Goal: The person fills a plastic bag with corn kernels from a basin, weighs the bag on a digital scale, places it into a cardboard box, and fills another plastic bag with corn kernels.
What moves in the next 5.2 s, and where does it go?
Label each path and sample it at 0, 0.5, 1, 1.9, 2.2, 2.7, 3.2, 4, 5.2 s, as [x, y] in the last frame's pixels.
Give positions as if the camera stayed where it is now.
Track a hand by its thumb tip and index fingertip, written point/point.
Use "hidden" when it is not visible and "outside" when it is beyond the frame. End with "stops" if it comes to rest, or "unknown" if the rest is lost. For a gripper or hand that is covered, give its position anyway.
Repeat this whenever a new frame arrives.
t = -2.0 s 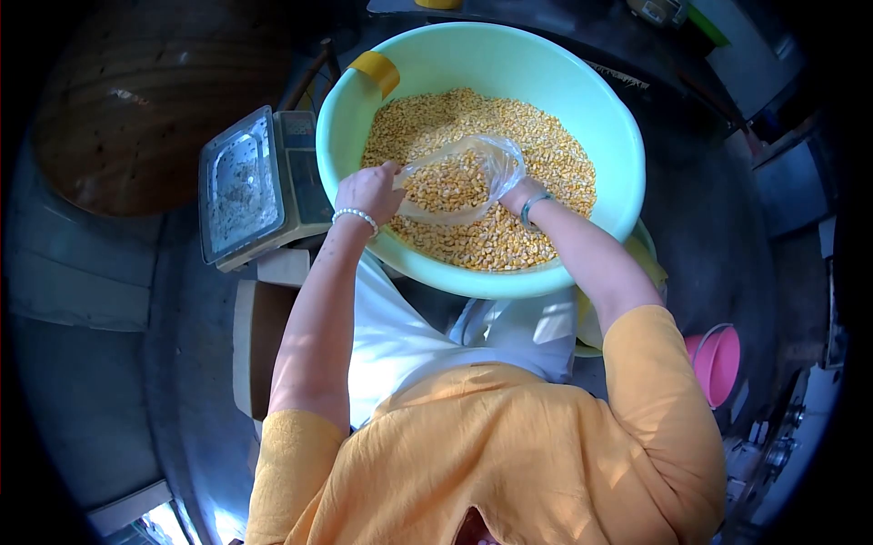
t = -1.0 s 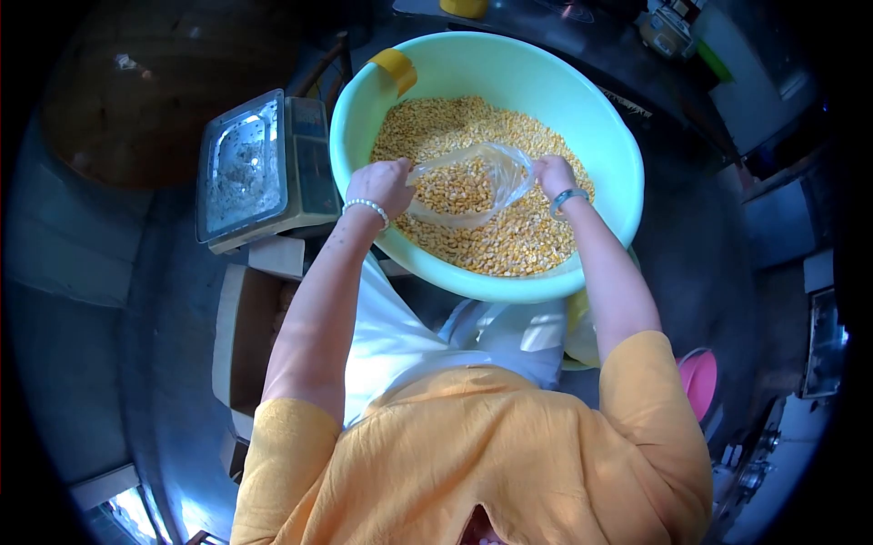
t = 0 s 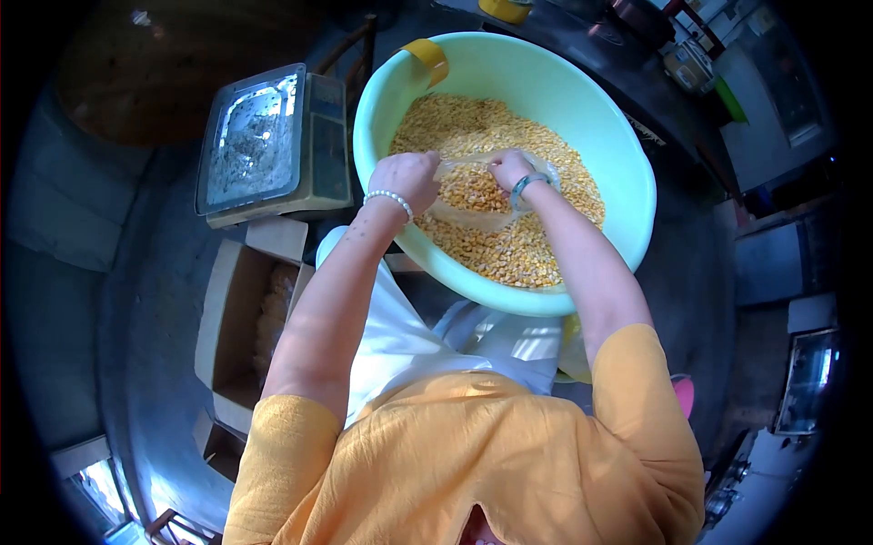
left hand: [429, 181]/[427, 172] [435, 186]/[435, 165] [434, 186]/[431, 169] [435, 185]/[433, 170] [435, 185]/[432, 170] [435, 175]/[429, 164] [431, 173]/[430, 165] [428, 171]/[430, 162] [440, 149]/[437, 151]
right hand: [492, 167]/[490, 170] [499, 171]/[490, 170] [560, 166]/[552, 166] [504, 232]/[505, 224] [504, 228]/[502, 220] [549, 187]/[552, 194] [551, 183]/[549, 188] [452, 169]/[449, 168] [533, 150]/[528, 150]

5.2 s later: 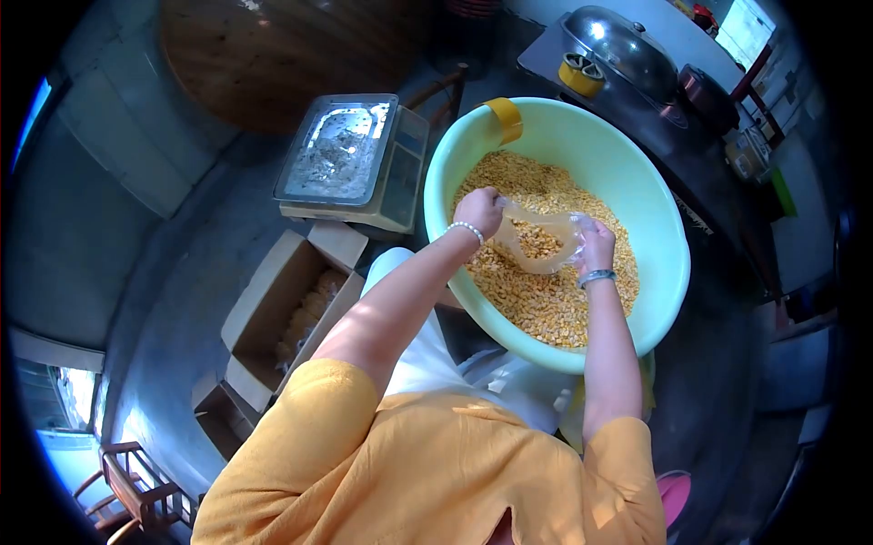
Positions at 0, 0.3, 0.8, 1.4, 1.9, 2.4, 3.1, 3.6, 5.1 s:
clear plastic bag of corn kernels: [537, 241] [535, 242] [529, 173] [337, 129] [322, 139] [333, 140] stops
left hand: [500, 201]/[497, 202] [512, 205]/[508, 215] [480, 122]/[483, 132] [298, 131]/[303, 133] [288, 130]/[284, 112] [337, 164]/[330, 155] [487, 269]/[487, 264] [497, 271]/[491, 263] [496, 274]/[496, 266]
right hand: [581, 218]/[576, 217] [578, 220]/[574, 226] [568, 108]/[563, 113] [346, 79]/[346, 82] [321, 124]/[318, 126] [357, 136]/[350, 133] [516, 270]/[516, 269] [522, 283]/[517, 276] [519, 281]/[510, 271]

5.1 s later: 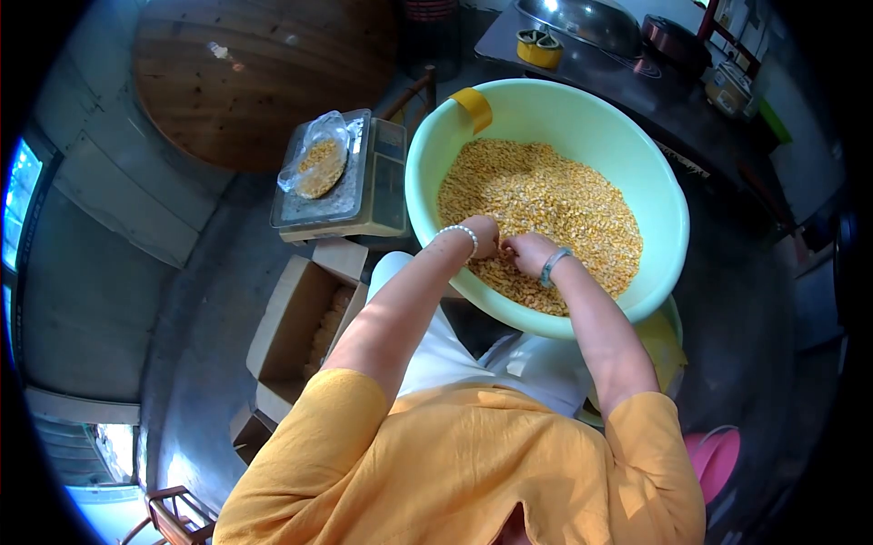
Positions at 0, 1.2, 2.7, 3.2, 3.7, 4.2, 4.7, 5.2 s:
left hand: [493, 255]/[492, 247] [470, 181]/[482, 191] [306, 141]/[312, 138] [301, 131]/[309, 132] [481, 214]/[473, 206] [482, 245]/[478, 243] [482, 250]/[482, 246] [503, 216]/[485, 220]

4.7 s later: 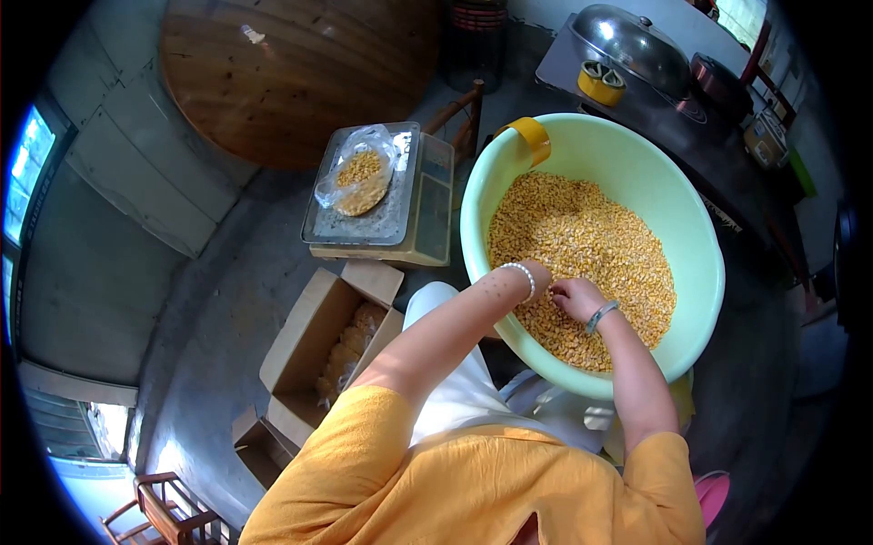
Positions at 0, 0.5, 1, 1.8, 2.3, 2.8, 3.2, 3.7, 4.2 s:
left hand: [529, 296]/[529, 291] [557, 267]/[536, 266] [554, 280]/[533, 275] [354, 151]/[362, 151] [340, 142]/[353, 151] [508, 250]/[503, 236] [523, 279]/[525, 276] [510, 280]/[513, 277] [507, 279]/[514, 278]

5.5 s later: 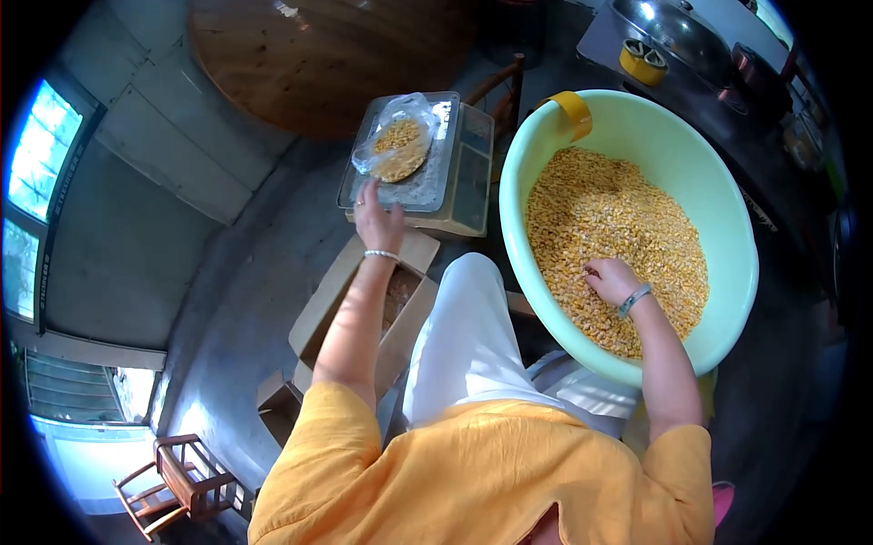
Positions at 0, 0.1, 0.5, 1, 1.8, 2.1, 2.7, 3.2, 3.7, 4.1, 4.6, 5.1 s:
clear plastic bag of corn kernels: [397, 144] [397, 144] [395, 145] [400, 143] [397, 140] [397, 139] [393, 135] [397, 143] [443, 108] [610, 211] [629, 258] [598, 271]
left hand: [392, 203]/[377, 179] [371, 193]/[355, 167] [357, 163]/[364, 147] [390, 123]/[383, 99] [380, 100]/[379, 96] [387, 107]/[386, 99] [379, 87]/[376, 83] [373, 79]/[376, 79] [455, 21]/[450, 7] [616, 144]/[618, 131] [651, 218]/[649, 194] [618, 241]/[624, 218]

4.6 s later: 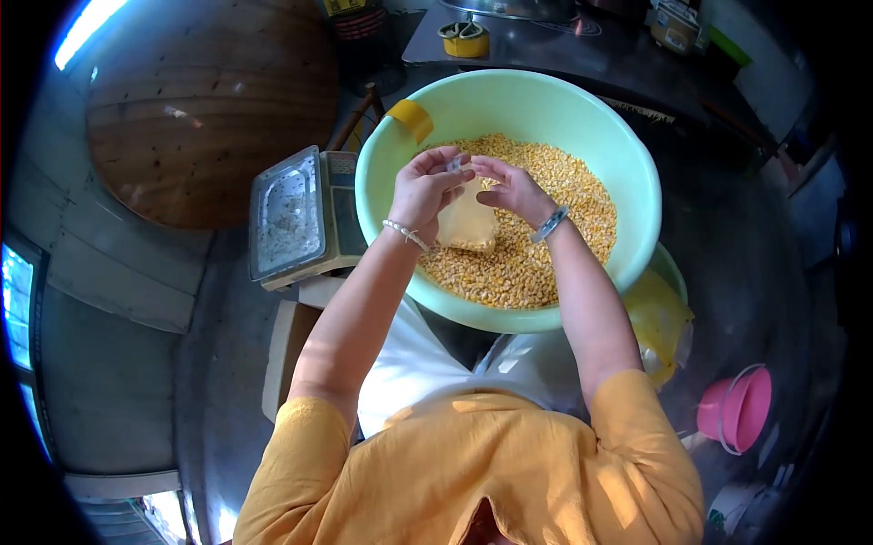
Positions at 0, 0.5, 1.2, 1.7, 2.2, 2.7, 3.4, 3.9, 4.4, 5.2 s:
clear plastic bag of corn kernels: [467, 215] [457, 241] [452, 230] [449, 210] [462, 219] [469, 219] [459, 240] [461, 237] [463, 241] [471, 245]
left hand: [463, 171]/[456, 152] [451, 206]/[450, 184] [390, 196]/[396, 179] [383, 163]/[386, 153] [421, 169]/[412, 136] [446, 170]/[457, 179] [431, 187]/[440, 196] [444, 192]/[444, 198] [464, 183]/[466, 182] [468, 223]/[471, 218]
right hand: [476, 197]/[472, 160] [456, 214]/[451, 208] [468, 188]/[459, 194] [479, 172]/[472, 184] [479, 177]/[471, 182] [499, 166]/[490, 172] [467, 194]/[462, 204] [469, 192]/[469, 205] [463, 204]/[465, 216] [473, 184]/[463, 208]

